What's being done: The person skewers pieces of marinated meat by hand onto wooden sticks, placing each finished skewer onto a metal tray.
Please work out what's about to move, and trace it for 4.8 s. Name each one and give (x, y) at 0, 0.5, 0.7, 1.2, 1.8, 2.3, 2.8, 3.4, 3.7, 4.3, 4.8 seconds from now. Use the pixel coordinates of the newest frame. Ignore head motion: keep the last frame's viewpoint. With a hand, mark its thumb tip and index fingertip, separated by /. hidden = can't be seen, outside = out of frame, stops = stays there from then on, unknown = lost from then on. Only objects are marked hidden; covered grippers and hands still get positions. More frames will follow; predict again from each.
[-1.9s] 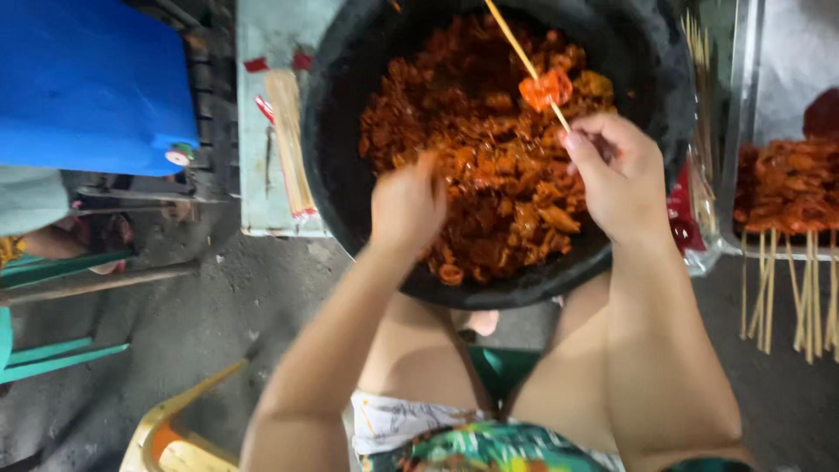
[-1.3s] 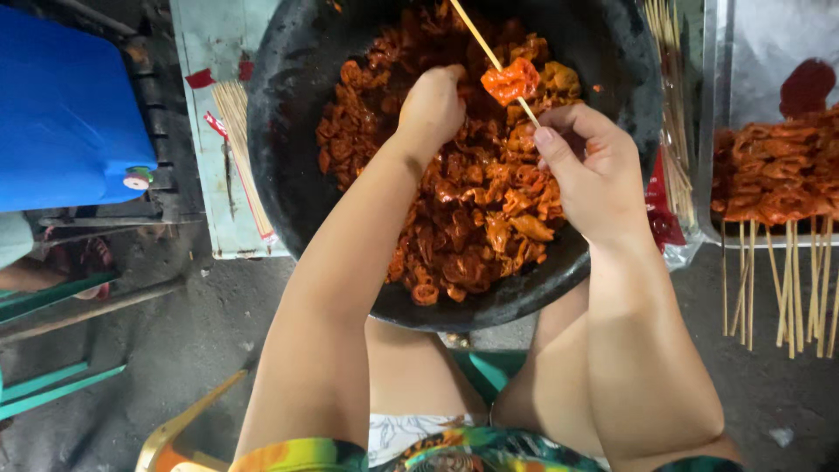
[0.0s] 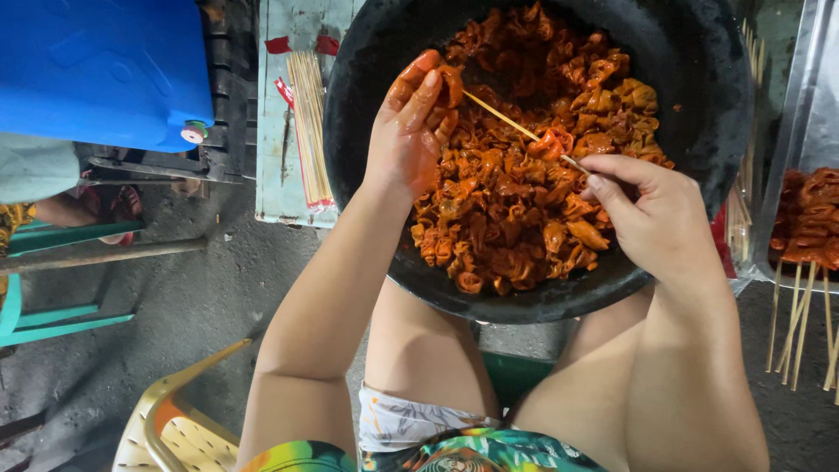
wooden skewer with marinated meat: (547, 144) (545, 145) (545, 144) (544, 138) (541, 143) (531, 143) (561, 107) (568, 116) (558, 129) (549, 137) (551, 136)
orange marinated meat strip: (447, 87) (458, 88) (464, 88) (478, 85) (469, 89) (514, 127) (553, 96) (560, 105) (548, 120) (539, 129) (541, 128)
orange marinated meat strip: hidden hidden hidden hidden hidden hidden hidden (477, 101) (462, 88) (467, 86) (474, 82)
left hand: (428, 80)/(428, 62) (445, 86)/(444, 79) (450, 89)/(449, 81) (451, 99)/(458, 80) (455, 94)/(462, 65) (491, 122)/(478, 88) (516, 136)/(517, 99) (480, 95)/(479, 87) (450, 81)/(456, 75) (457, 85)/(460, 69) (459, 81)/(464, 69)
right hand: (593, 180)/(586, 161) (591, 181)/(583, 163) (588, 180)/(581, 161) (583, 178)/(576, 158) (578, 179)/(571, 160) (570, 181)/(563, 164) (596, 166)/(592, 155) (608, 172)/(604, 157) (604, 175)/(598, 159) (598, 180)/(592, 165) (600, 181)/(594, 165)

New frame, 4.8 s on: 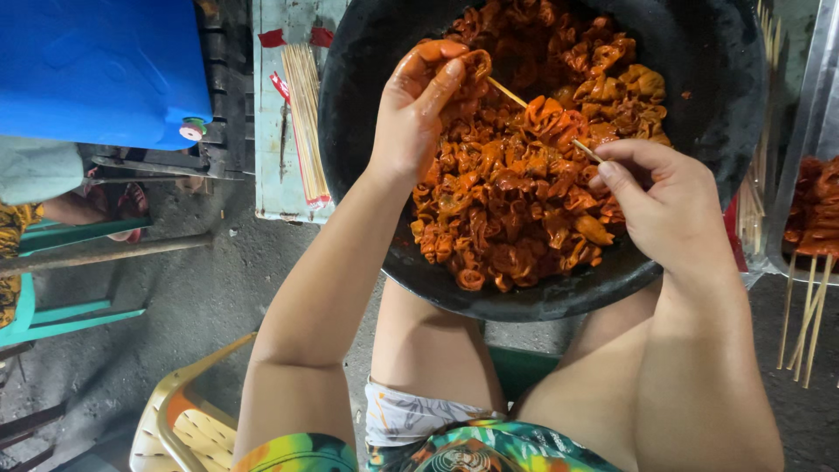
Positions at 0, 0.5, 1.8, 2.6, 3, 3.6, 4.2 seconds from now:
wooden skewer with marinated meat: (553, 123) (549, 125) (549, 119) (543, 129) (546, 118) (614, 78) (616, 82)
orange marinated meat strip: (543, 115) (537, 117) (538, 112) (535, 122) (540, 111) (609, 65) (610, 68)
orange marinated meat strip: (472, 69) (481, 75) (482, 69) (512, 103) (517, 87) (597, 30) (597, 37)
left hand: (457, 69)/(462, 56) (468, 78)/(473, 67) (445, 66)/(446, 61) (495, 105)/(500, 78) (528, 98)/(523, 70) (512, 94)/(516, 72) (498, 80)/(505, 65)
right hand: (604, 169)/(598, 152) (599, 169)/(593, 155) (596, 166)/(590, 151) (589, 171)/(583, 156) (590, 164)/(585, 156) (637, 145)/(628, 140) (638, 149)/(630, 142)

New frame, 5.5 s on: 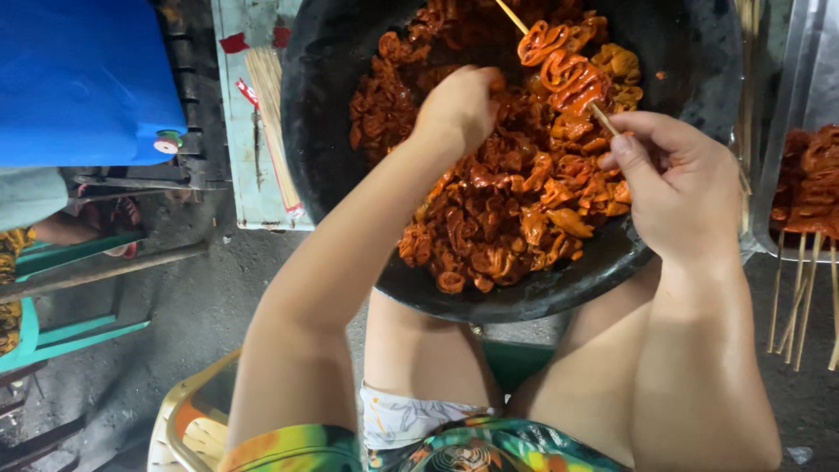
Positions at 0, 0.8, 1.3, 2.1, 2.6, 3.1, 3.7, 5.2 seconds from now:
wooden skewer with marinated meat: (573, 81) (575, 80) (569, 86) (570, 83) (574, 80) (572, 77) (569, 85) (568, 221)
orange marinated meat strip: (564, 72) (566, 71) (561, 78) (561, 71) (567, 69) (566, 67) (562, 75) (566, 215)
orange marinated meat strip: (543, 45) (544, 43) (538, 56) (539, 44) (546, 40) (543, 39) (539, 46) (553, 187)
left hand: (489, 106)/(493, 83) (492, 81)/(488, 65) (479, 52)/(473, 29) (492, 112)/(506, 87) (478, 68)/(480, 58) (492, 88)/(496, 65) (478, 73)/(474, 54) (449, 210)/(448, 196)
right hand: (620, 140)/(616, 121) (622, 145)/(620, 126) (620, 144)/(615, 124) (618, 146)/(615, 131) (621, 142)/(619, 125) (618, 146)/(616, 129) (617, 149)/(613, 133) (589, 286)/(584, 274)

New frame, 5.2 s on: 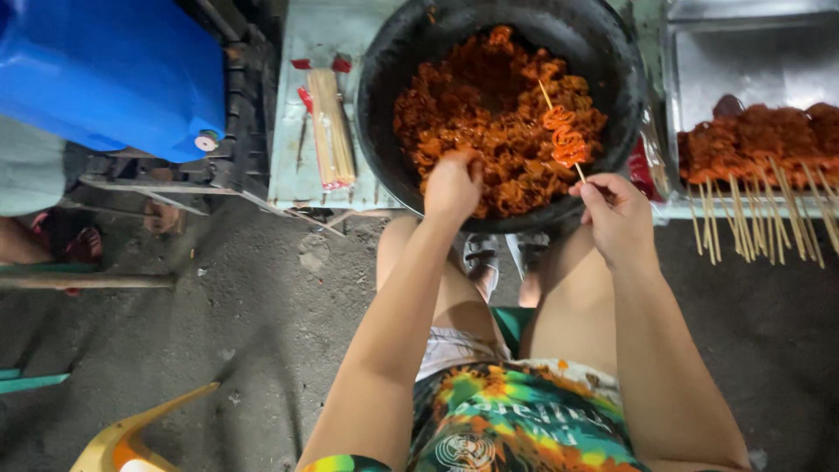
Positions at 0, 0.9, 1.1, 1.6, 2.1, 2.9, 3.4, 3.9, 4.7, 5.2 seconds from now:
wooden skewer with marinated meat: (566, 142) (578, 154) (580, 146) (575, 36) (602, 43) (530, 96) (523, 112) (520, 110) stops
orange marinated meat strip: (565, 138) (576, 148) (579, 141) (574, 22) (602, 37) (526, 93) (520, 111) (516, 109) stops
orange marinated meat strip: (557, 119) (572, 128) (575, 121) outside (600, 14) (511, 83) (504, 104) stops
orange marinated meat strip: hidden hidden hidden hidden hidden (466, 87) (467, 80) (484, 85) (468, 81) (473, 82)
left hand: (477, 167)/(476, 160) (478, 189)/(475, 173) (479, 183)/(475, 168) (495, 184)/(490, 173) (483, 116)/(490, 107) (465, 88)/(472, 82) (457, 78)/(465, 76) (480, 82)/(481, 69) (452, 76)/(455, 71) (463, 77)/(461, 70)
right hand: (583, 184)/(577, 182) (585, 191)/(586, 186) (588, 183)/(586, 179) (580, 90)/(580, 83) (603, 90)/(604, 86) (561, 116)/(556, 107) (562, 123)/(558, 115) (558, 123)/(553, 113) stops

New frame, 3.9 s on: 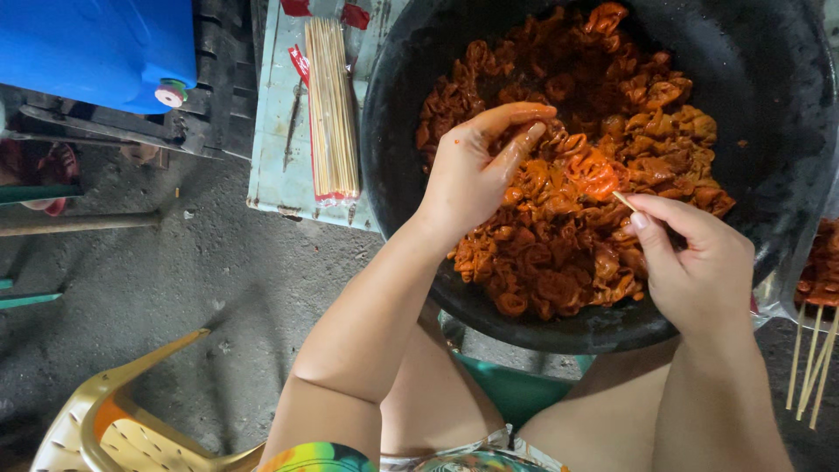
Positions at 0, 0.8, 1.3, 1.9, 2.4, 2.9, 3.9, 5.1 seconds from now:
wooden skewer with marinated meat: (590, 172) (588, 172) (582, 176) (584, 174) (585, 168) (588, 168) (585, 167) (678, 120)
orange marinated meat strip: (583, 167) (583, 167) (576, 171) (579, 169) (579, 164) (583, 163) (580, 162) (676, 114)
orange marinated meat strip: (565, 148) (563, 149) (558, 156) (560, 152) (562, 147) (568, 146) (566, 143) (668, 87)
orange marinated meat strip: (541, 134) (518, 118) (525, 122) (513, 113) (522, 116) (541, 115) (541, 116) (659, 55)
left hand: (537, 129)/(545, 104) (494, 107)/(501, 92) (511, 113)/(512, 97) (505, 106)/(499, 86) (491, 100)/(509, 90) (515, 112)/(516, 106) (549, 126)/(552, 110) (501, 155)/(500, 155)
right hand: (642, 214)/(640, 192) (640, 215)/(639, 195) (632, 217)/(632, 195) (633, 218)/(629, 198) (632, 214)/(629, 196) (630, 213)/(628, 195) (622, 214)/(619, 199) (694, 192)/(700, 179)

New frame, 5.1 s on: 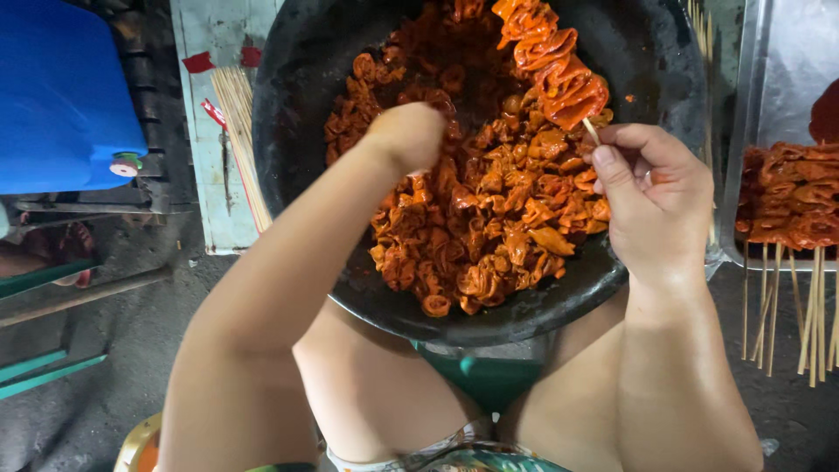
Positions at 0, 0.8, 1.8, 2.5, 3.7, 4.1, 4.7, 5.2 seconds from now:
wooden skewer with marinated meat: (564, 81) (557, 80) (486, 157) (482, 152) (479, 157) (472, 122) (472, 96) (530, 171)
orange marinated meat strip: (560, 76) (555, 75) (485, 157) (477, 149) hidden hidden (472, 96) (530, 171)
orange marinated meat strip: (544, 50) (539, 50) (460, 144) (457, 136) (451, 137) (448, 99) (448, 69) (520, 139)
orange marinated meat strip: (524, 20) (521, 15) (435, 132) (435, 123) (432, 126) (429, 84) (429, 46) (509, 110)
orange marinated meat piece: hidden hidden (379, 128) (383, 122) (389, 127) (409, 70) (412, 29) (499, 85)
left hand: (429, 146)/(432, 145) (471, 92)/(475, 69) (363, 129)/(363, 104) (381, 145)/(371, 119) (450, 162)/(438, 127) (440, 172)/(421, 118) (465, 229)/(447, 202) (453, 245)/(443, 231)
right hand: (598, 153)/(601, 138) (598, 153)/(599, 137) (544, 190)/(542, 174) (531, 190)/(531, 178) (522, 198)/(520, 183) (533, 184)/(526, 178) (543, 184)/(541, 172) (560, 284)/(551, 256)

